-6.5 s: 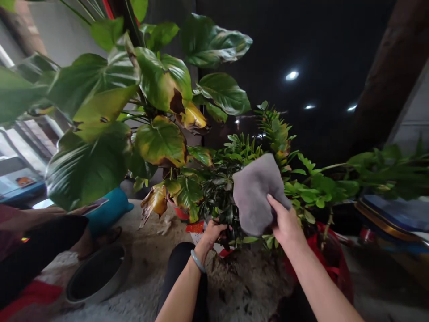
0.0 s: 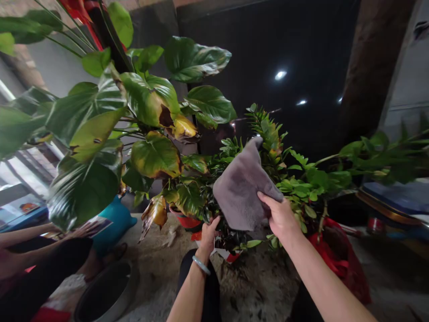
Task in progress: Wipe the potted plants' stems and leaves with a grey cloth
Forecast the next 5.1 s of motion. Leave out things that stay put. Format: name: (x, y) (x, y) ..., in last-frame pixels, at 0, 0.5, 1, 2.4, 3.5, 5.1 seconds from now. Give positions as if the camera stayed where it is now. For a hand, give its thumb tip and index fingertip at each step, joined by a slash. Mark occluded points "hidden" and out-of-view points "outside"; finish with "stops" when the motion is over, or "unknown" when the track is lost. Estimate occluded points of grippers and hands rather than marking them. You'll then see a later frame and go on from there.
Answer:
grey cloth: (244, 190) (254, 251) (245, 261) (245, 249) (239, 199) (244, 201)
left hand: (221, 215)/(219, 215) (212, 217)/(211, 224) (224, 273)/(223, 253) (247, 255)/(241, 242) (238, 201)/(236, 197) (240, 208)/(236, 201)
right hand: (258, 195)/(262, 191) (263, 240)/(266, 238) (253, 247)/(256, 244) (254, 205)/(256, 202) (259, 215)/(264, 215) (259, 215)/(266, 219)

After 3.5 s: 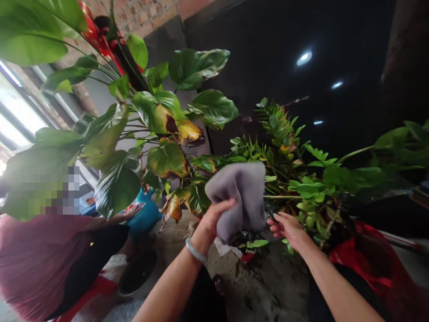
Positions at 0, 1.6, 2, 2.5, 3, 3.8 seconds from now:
grey cloth: (239, 199) (244, 201) (255, 249) (256, 248) (253, 248) (203, 197)
left hand: (237, 201)/(238, 197) (238, 207)/(237, 200) (256, 253)/(252, 233) (254, 246)/(251, 225) (254, 260)/(249, 234) (206, 213)/(204, 207)

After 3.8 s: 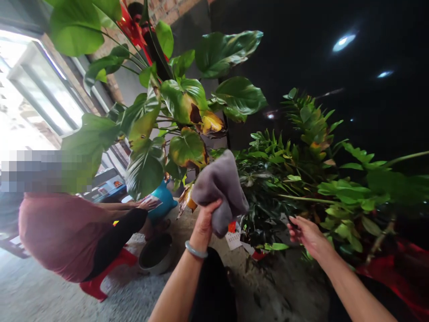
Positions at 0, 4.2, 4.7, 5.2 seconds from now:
grey cloth: (222, 190) (279, 236) (278, 253) (270, 249)
left hand: (225, 205)/(222, 199) (272, 243)/(267, 225) (270, 252)/(270, 231) (268, 249)/(265, 229)
right hand: (284, 218)/(293, 221) (293, 217)/(305, 224) stops

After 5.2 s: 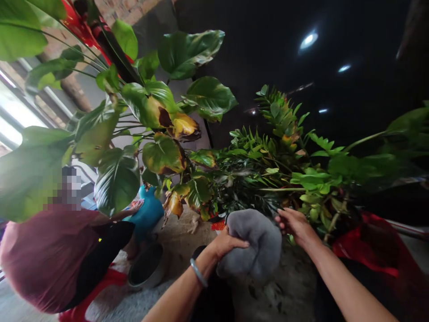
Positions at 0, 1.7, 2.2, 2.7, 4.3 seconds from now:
grey cloth: (253, 243) (295, 232) (288, 231) (266, 234) (269, 232)
left hand: (251, 244)/(248, 225) (289, 232)/(281, 213) (278, 236)/(276, 216) (262, 233)/(255, 215) (266, 236)/(260, 222)

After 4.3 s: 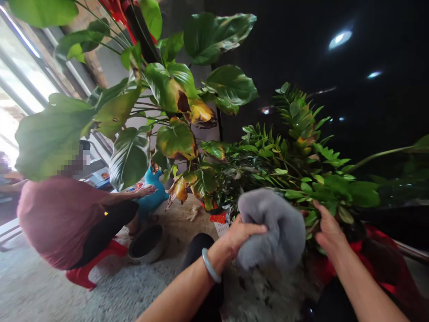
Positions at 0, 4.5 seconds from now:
grey cloth: (271, 229) (256, 192)
left hand: (269, 232)/(263, 218) (250, 198)/(250, 190)

